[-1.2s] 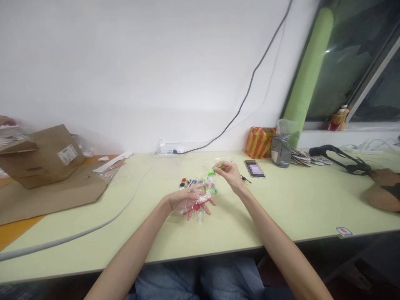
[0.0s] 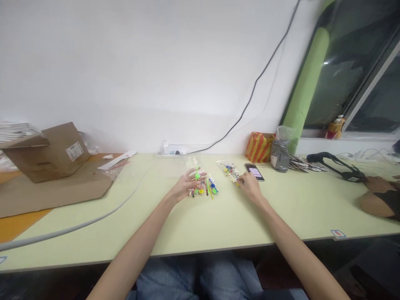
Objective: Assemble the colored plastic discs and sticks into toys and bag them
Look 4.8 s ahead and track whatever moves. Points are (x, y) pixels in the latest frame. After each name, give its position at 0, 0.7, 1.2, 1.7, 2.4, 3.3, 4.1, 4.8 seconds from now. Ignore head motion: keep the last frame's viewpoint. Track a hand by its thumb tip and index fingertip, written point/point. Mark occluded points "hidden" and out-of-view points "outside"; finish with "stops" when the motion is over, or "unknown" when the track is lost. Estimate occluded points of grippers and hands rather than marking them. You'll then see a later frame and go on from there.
clear plastic bag: (194, 173) (201, 177) (197, 176) (204, 181) (200, 189) (200, 175) (203, 186) (202, 187)
green disc-and-stick toy: (198, 176) (204, 181) (201, 180) (208, 184) (206, 191) (205, 179) (208, 187) (206, 190)
white disc-and-stick toy: hidden hidden hidden (243, 173) (203, 178) (198, 182) (201, 189) hidden
yellow disc-and-stick toy: (238, 183) (238, 183) (238, 183) (238, 183) hidden (229, 168) (206, 164) (201, 183)
left hand: (201, 184)/(201, 170) (206, 188)/(209, 173) (204, 187)/(205, 172) (207, 186)/(210, 172) (204, 193)/(210, 176) (205, 186)/(206, 170) (211, 192)/(209, 171) (205, 192)/(207, 170)
right hand: (239, 181)/(239, 183) (235, 183)/(235, 184) (236, 181)/(235, 183) (241, 171)/(239, 173) (207, 175)/(205, 177) (233, 164)/(232, 170) (205, 159)/(206, 163) (206, 166)/(205, 178)

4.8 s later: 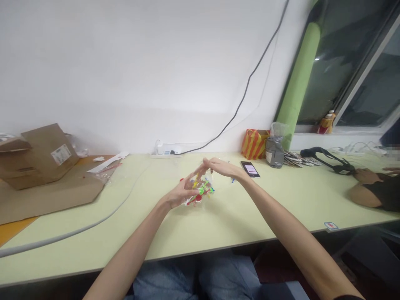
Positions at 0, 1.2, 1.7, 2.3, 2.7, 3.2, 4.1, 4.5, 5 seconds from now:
clear plastic bag: (198, 187) (191, 177) (198, 184) (190, 175) (189, 172) (197, 182) (197, 191) (198, 186) (198, 183)
green disc-and-stick toy: (201, 190) (193, 177) (201, 184) (195, 178) (191, 174) (195, 180) (203, 192) (203, 188) (202, 185)
yellow disc-and-stick toy: (196, 183) (186, 174) (195, 181) (186, 174) (183, 171) (191, 182) (193, 185) (193, 186) (193, 182)
blue disc-and-stick toy: (233, 180) (218, 154) (200, 169) (192, 170) (186, 171) (196, 180) (199, 180) (200, 185) (199, 181)
black disc-and-stick toy: hidden hidden hidden hidden (236, 176) (214, 151) (204, 174) (204, 170) (199, 167)
left hand: (201, 192)/(203, 170) (200, 183)/(197, 177) (207, 188)/(204, 182) (193, 176)/(193, 170) (194, 177)/(191, 162) (203, 188)/(204, 175) (203, 191)/(208, 179) (205, 193)/(206, 177) (204, 190)/(202, 169)
right hand: (201, 166)/(200, 177) (227, 149)/(224, 149) (201, 159)/(200, 158) (229, 151)/(222, 148) (237, 178)/(237, 178) (216, 146)/(217, 150) (199, 169)/(202, 176) (201, 167)/(200, 166) (204, 169)/(206, 170)

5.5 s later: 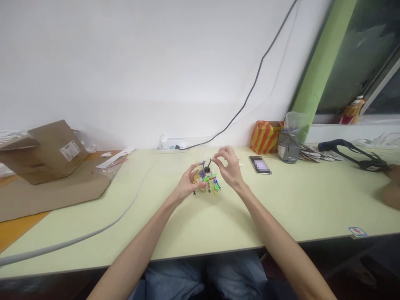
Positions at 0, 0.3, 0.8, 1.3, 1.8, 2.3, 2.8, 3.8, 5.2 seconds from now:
clear plastic bag: (204, 178) (203, 173) (204, 181) (203, 186) (203, 190) (204, 190) (201, 192) (215, 158) (217, 162)
green disc-and-stick toy: (207, 178) (206, 173) (208, 183) (208, 188) (208, 192) (210, 194) (207, 194) hidden hidden
yellow disc-and-stick toy: (198, 178) (197, 181) (197, 186) (196, 190) (196, 195) (199, 197) (195, 198) hidden hidden
blue disc-and-stick toy: (202, 173) (204, 168) (203, 181) (201, 186) (201, 188) (204, 191) (202, 192) hidden hidden
black disc-and-stick toy: (207, 169) (208, 165) (205, 176) (204, 181) (205, 184) (206, 187) (204, 186) hidden hidden
left hand: (208, 184)/(205, 164) (207, 183)/(204, 167) (199, 171)/(202, 177) (197, 169)/(196, 175) (194, 171)/(193, 169) (201, 173)/(196, 168) (197, 172)/(194, 170) (184, 165)/(182, 160) (175, 173)/(179, 165)
right hand: (214, 158)/(214, 159) (216, 162)/(223, 150) (210, 165)/(209, 168) (212, 165)/(212, 170) (214, 168)/(210, 169) (205, 172)/(205, 175) (206, 172)/(206, 179) (216, 156)/(217, 153) (223, 172)/(222, 176)

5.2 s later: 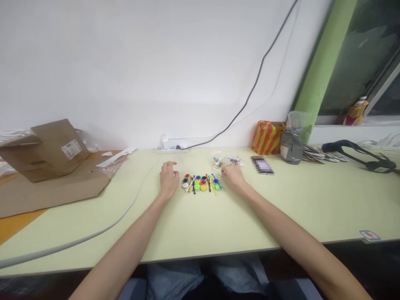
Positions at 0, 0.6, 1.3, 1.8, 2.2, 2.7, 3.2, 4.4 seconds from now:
blue disc-and-stick toy: (216, 181) (216, 181) (206, 158) (207, 165) stops
white disc-and-stick toy: (222, 178) (204, 167) stops
green plastic disc: (217, 187) (217, 187) (217, 187) (217, 187) (217, 187) (217, 187) (217, 187) (198, 170)
green plastic stick: (208, 182) (208, 182) (208, 182) (208, 182) (207, 182) (211, 181) (219, 165) (211, 172)
left hand: (175, 171)/(179, 164) (179, 170)/(181, 162) (184, 171)/(187, 165) (190, 174)/(196, 169) (195, 178)/(204, 173) (193, 179)/(204, 171) (200, 178)/(207, 178) (205, 171)/(205, 172)
right hand: (224, 172)/(224, 176) (208, 163)/(206, 162) (208, 160)/(208, 160) (211, 173)/(213, 176) (206, 184)/(209, 183) (212, 185)/(214, 186) (222, 168)/(221, 172) (214, 172)/(212, 175)

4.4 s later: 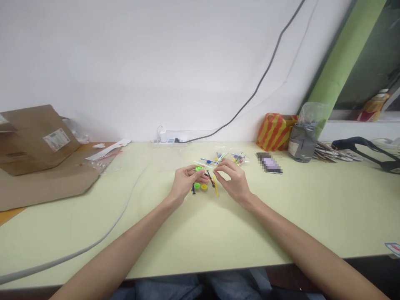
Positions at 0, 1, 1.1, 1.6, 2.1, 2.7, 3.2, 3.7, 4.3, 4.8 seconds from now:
green plastic disc: (198, 168) (202, 173) (202, 173) (197, 175) (196, 177) (197, 173) (207, 152) (202, 160) stops
green plastic stick: (213, 171) (209, 173) (209, 173) (204, 177) (200, 180) (200, 174) (205, 151) (204, 161) stops
left hand: (207, 169)/(206, 170) (205, 169)/(206, 176) (205, 169)/(205, 175) (202, 172)/(203, 177) (198, 174)/(205, 170) (208, 174)/(211, 169) (196, 173)/(190, 150) (185, 169)/(181, 150) (185, 172)/(191, 160) (187, 171)/(192, 159)
right hand: (217, 171)/(215, 174) (216, 175)/(212, 181) (216, 175)/(212, 181) (213, 177)/(210, 182) (210, 179)/(208, 184) (208, 178)/(205, 177) (210, 152)/(209, 154) (205, 154)/(203, 154) (205, 173)/(202, 172) (203, 175)/(203, 175)

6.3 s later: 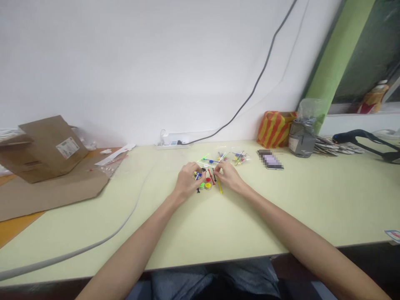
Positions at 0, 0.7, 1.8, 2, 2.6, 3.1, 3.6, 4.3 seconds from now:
black plastic disc: (204, 170) (209, 174) (206, 171) (206, 173) (206, 169) (205, 171) (191, 165) (196, 163)
black plastic stick: (214, 175) (212, 172) (203, 168) (203, 168) (204, 168) (201, 168) (189, 164) (193, 165)
left hand: (203, 173)/(201, 176) (209, 178)/(208, 180) (200, 173)/(204, 178) (201, 174)/(204, 179) (205, 172)/(206, 177) (203, 173)/(208, 175) (185, 164)/(185, 167) (186, 165)/(186, 168)
right hand: (214, 172)/(216, 174) (209, 171)/(212, 168) (208, 169)/(208, 176) (207, 170)/(208, 179) (209, 171)/(207, 169) (207, 169)/(208, 172) (191, 163)/(192, 165) (196, 164)/(197, 164)

